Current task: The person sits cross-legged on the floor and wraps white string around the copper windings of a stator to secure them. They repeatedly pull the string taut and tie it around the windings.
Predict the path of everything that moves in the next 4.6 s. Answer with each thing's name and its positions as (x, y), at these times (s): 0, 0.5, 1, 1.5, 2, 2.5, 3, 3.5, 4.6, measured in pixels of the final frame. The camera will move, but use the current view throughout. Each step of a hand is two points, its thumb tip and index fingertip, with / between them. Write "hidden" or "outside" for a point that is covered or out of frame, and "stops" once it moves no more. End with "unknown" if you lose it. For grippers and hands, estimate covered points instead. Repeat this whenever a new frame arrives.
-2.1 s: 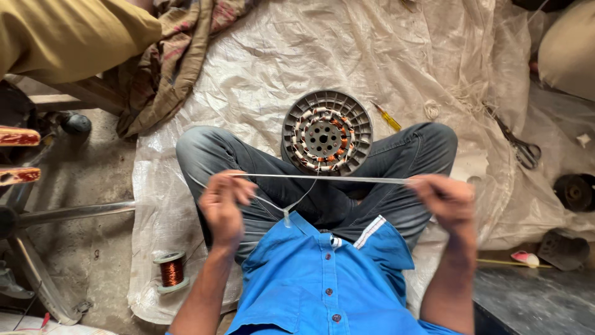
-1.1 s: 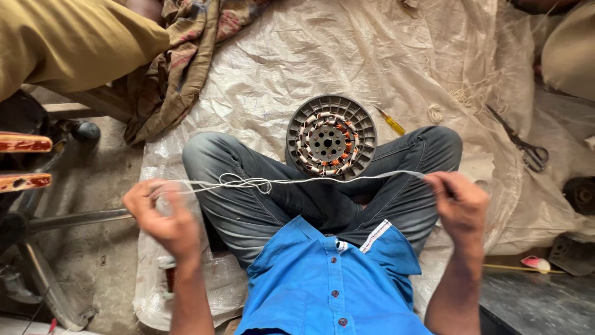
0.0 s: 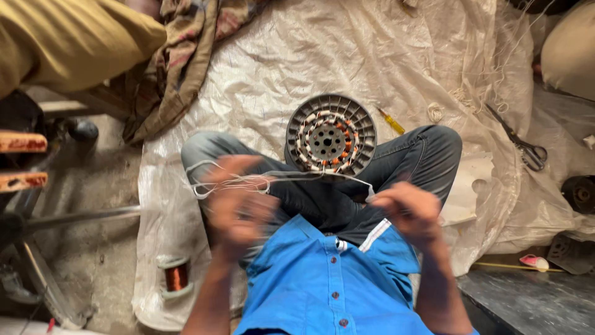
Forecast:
white string: (265, 180) (279, 192) (283, 200) (283, 189) (280, 186) (268, 186) (269, 184) (259, 180) (273, 191)
left hand: (267, 201)/(264, 181) (286, 218)/(290, 224) (338, 290)/(341, 268) (321, 195)/(323, 185) (327, 191)/(325, 187) (323, 182)/(312, 175) (320, 182)/(316, 180) (308, 171)/(303, 168) (318, 201)/(328, 200)
right hand: (377, 201)/(376, 199) (360, 210)/(360, 200) (360, 151)/(361, 144) (347, 188)/(353, 181) (339, 190)/(342, 184) (352, 163)/(357, 159) (344, 156)/(347, 152) (336, 151)/(336, 144) (340, 205)/(336, 195)

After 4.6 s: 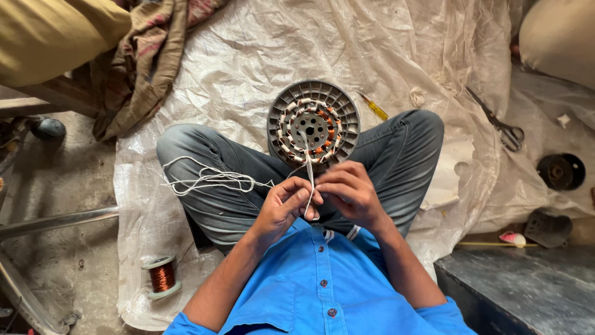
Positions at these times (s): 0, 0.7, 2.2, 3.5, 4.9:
white string: (256, 183) (279, 171) (354, 158) (364, 155) (373, 163)
left hand: (302, 191)/(313, 190) (314, 188)/(314, 186) (304, 189)/(293, 168) (280, 164)/(280, 161) (292, 167)/(301, 161)
right hand: (325, 194)/(320, 184) (374, 172)/(383, 158) (416, 164)/(466, 141) (438, 146)/(453, 135) (306, 173)/(305, 158)

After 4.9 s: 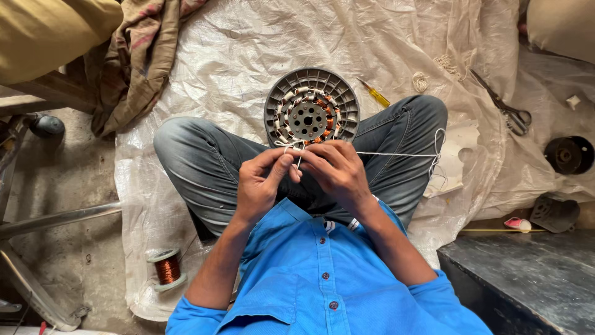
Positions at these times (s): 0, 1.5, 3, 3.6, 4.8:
white string: (372, 154) (381, 156) (395, 162) (383, 175) (380, 189)
left hand: (289, 159)/(299, 153) (301, 160)/(298, 142) (309, 161)/(305, 141) stops
right hand: (304, 166)/(302, 150) (305, 128)/(308, 123) (309, 127)/(316, 121) (329, 192)/(324, 189) (311, 189)/(310, 183)

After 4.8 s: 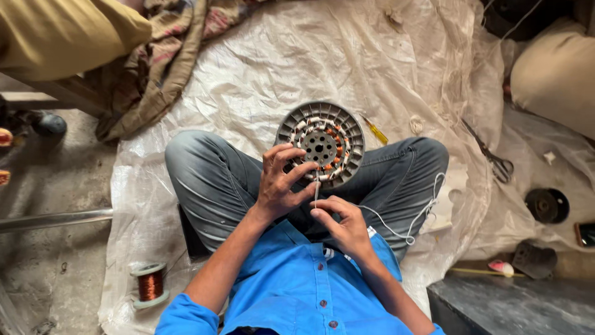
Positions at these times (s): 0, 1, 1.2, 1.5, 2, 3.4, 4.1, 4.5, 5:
white string: (381, 220) (374, 209) (370, 210) (363, 209) (330, 204) (281, 176) (268, 170) (283, 171) (274, 171)
left hand: (317, 184)/(315, 167) (317, 183)/(314, 168) (321, 212)/(322, 203) (326, 229)/(327, 222) (290, 225)/(290, 223) (185, 165)/(160, 151) (107, 155)/(86, 155) (319, 223)/(322, 217) (230, 173)/(195, 147)
right hand: (315, 213)/(314, 207) (290, 231)/(284, 224) (308, 255)/(303, 249) (411, 201)/(403, 202) (372, 184)/(368, 180) (369, 190)/(370, 186) (384, 176)/(388, 173) (321, 216)/(326, 208) (355, 192)/(358, 189)

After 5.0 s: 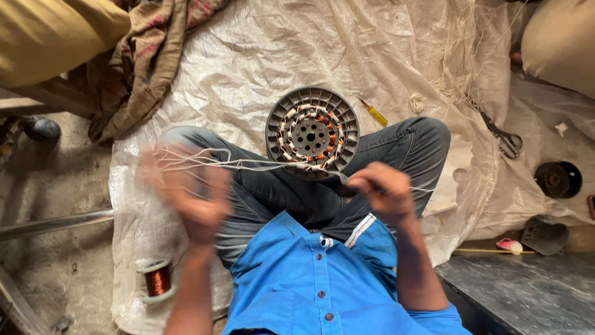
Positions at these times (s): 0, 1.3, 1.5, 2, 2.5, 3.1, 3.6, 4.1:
white string: (265, 166) (264, 171) (255, 165) (251, 164) (246, 163) stops
left hand: (219, 171)/(179, 147) (282, 184)/(278, 169) (310, 186)/(310, 167) (306, 188)/(306, 185) (305, 179)/(303, 177) (306, 180)/(303, 179) (309, 174)/(302, 161) (311, 182)/(310, 172)
right hand: (351, 182)/(353, 179) (338, 177)/(343, 171) (332, 183)/(335, 179) (330, 186)/(334, 182) (330, 154)/(329, 151) (330, 144)/(331, 141) (315, 147)/(318, 140) (310, 171)/(308, 158)

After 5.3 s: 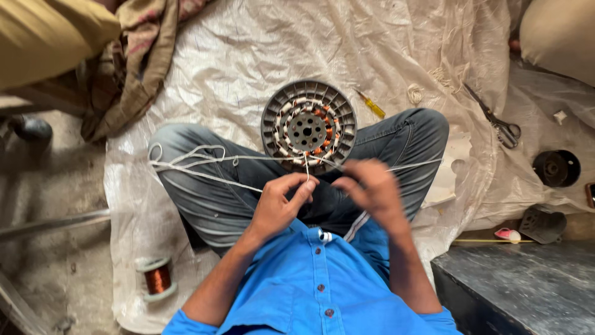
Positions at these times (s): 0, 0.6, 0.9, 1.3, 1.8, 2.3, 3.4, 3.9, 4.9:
white string: (270, 160) (285, 158) (299, 162) (337, 160) (334, 164) (321, 162) (316, 214) (317, 202) (321, 199)
left hand: (311, 186)/(316, 183) (309, 183)/(306, 178) (310, 191)/(310, 181) (299, 185)/(298, 178) (306, 186)/(307, 177) (312, 200)/(315, 189) (330, 253)/(333, 242) (342, 265)/(343, 256) (307, 170)/(306, 154)
right hand: (342, 186)/(349, 171) (439, 161)/(438, 144) (335, 180)/(340, 176) (521, 165)/(522, 164) (392, 181)/(389, 179) (353, 184)/(361, 161) (343, 176)/(350, 172) (307, 195)/(307, 192) (313, 221)/(309, 220)

